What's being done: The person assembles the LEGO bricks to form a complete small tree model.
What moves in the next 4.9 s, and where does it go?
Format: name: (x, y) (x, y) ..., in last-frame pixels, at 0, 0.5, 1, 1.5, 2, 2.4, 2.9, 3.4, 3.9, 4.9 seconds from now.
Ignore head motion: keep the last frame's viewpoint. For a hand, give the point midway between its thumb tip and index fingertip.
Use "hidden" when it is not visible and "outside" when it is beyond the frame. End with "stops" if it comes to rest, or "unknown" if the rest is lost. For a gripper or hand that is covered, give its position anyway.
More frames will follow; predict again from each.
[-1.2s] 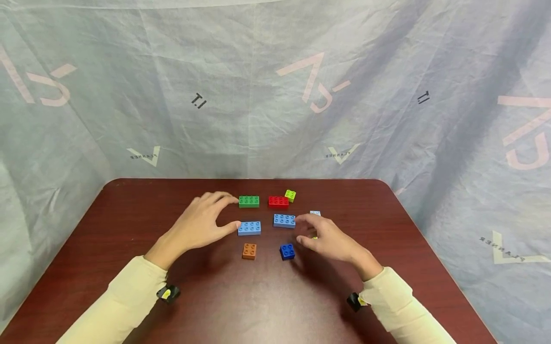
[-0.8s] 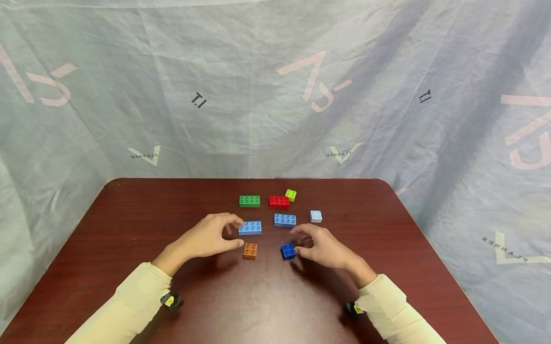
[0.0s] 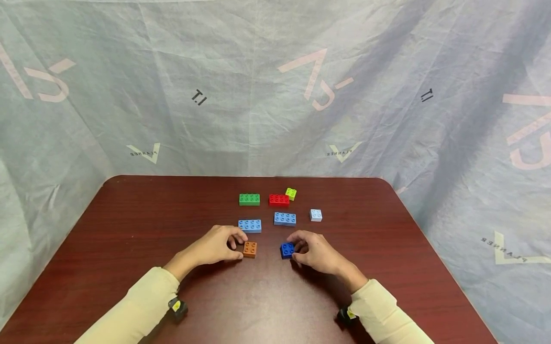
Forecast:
orange square brick: (250, 249) (253, 249) (260, 251) (262, 255) stops
dark blue square brick: (288, 250) (287, 249) (278, 243) (268, 249) stops
left hand: (247, 250) (252, 250) (259, 251) (264, 254) stops
right hand: (292, 250) (291, 249) (283, 244) (273, 249) stops

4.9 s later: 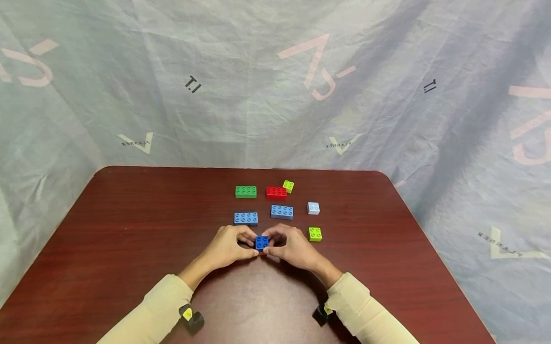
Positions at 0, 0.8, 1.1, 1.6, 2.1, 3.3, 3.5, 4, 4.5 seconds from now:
lime green square brick: (315, 234) (315, 234) (315, 234) (314, 234) (313, 234) (272, 238) (266, 239) stops
right hand: (266, 244) (300, 224) (313, 223) (321, 235) (319, 235) (277, 238) (271, 240) stops

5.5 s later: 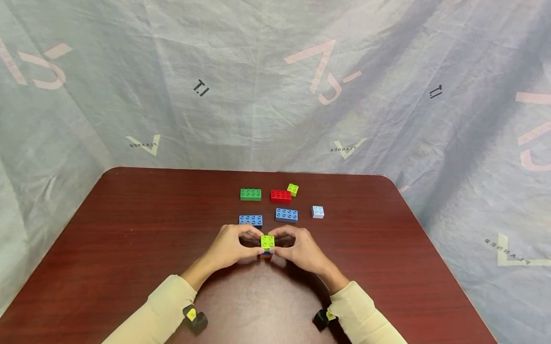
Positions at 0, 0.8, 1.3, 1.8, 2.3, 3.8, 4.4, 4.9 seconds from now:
light blue long brick: (251, 221) (251, 221) (251, 221) (251, 220) (246, 225) (255, 238) stops
left hand: (268, 244) (265, 238) (261, 221) (261, 221) (257, 225) (267, 239) stops

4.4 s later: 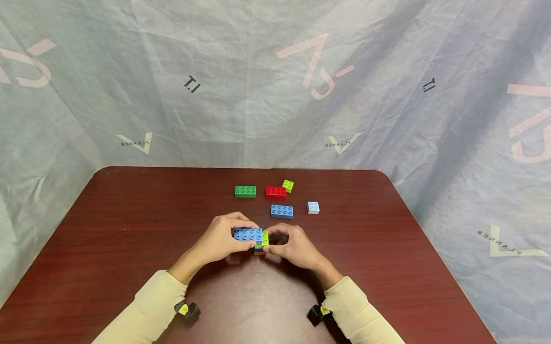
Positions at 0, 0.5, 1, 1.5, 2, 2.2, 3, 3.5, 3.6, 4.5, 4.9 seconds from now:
light blue long brick: (282, 211) (282, 211) (282, 211) (282, 211) (281, 210) (282, 211) (282, 219) (281, 231) stops
right hand: (266, 243) (266, 243) (271, 239) (289, 209) (283, 210) (282, 210) (282, 219) (278, 233) (277, 234) stops

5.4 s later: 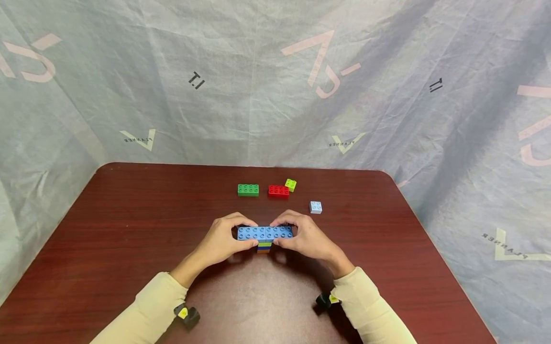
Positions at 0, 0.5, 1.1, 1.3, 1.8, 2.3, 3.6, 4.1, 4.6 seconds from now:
red long brick: (278, 191) (278, 191) (278, 191) (278, 191) (278, 191) (278, 191) (272, 210) (262, 227) (261, 229)
right hand: (275, 235) (275, 236) (286, 206) (290, 195) (287, 188) (285, 191) (280, 212) (270, 228) (268, 231)

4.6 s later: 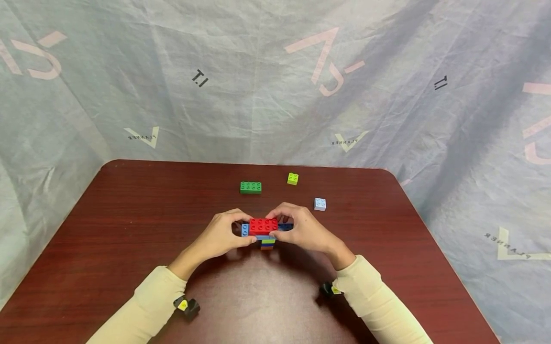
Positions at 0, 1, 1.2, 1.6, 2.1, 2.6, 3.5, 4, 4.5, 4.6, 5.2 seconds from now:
right hand: (271, 229) (272, 228) (273, 229) (272, 229) (272, 230) (272, 229) (317, 200) (328, 200) (325, 204) stops

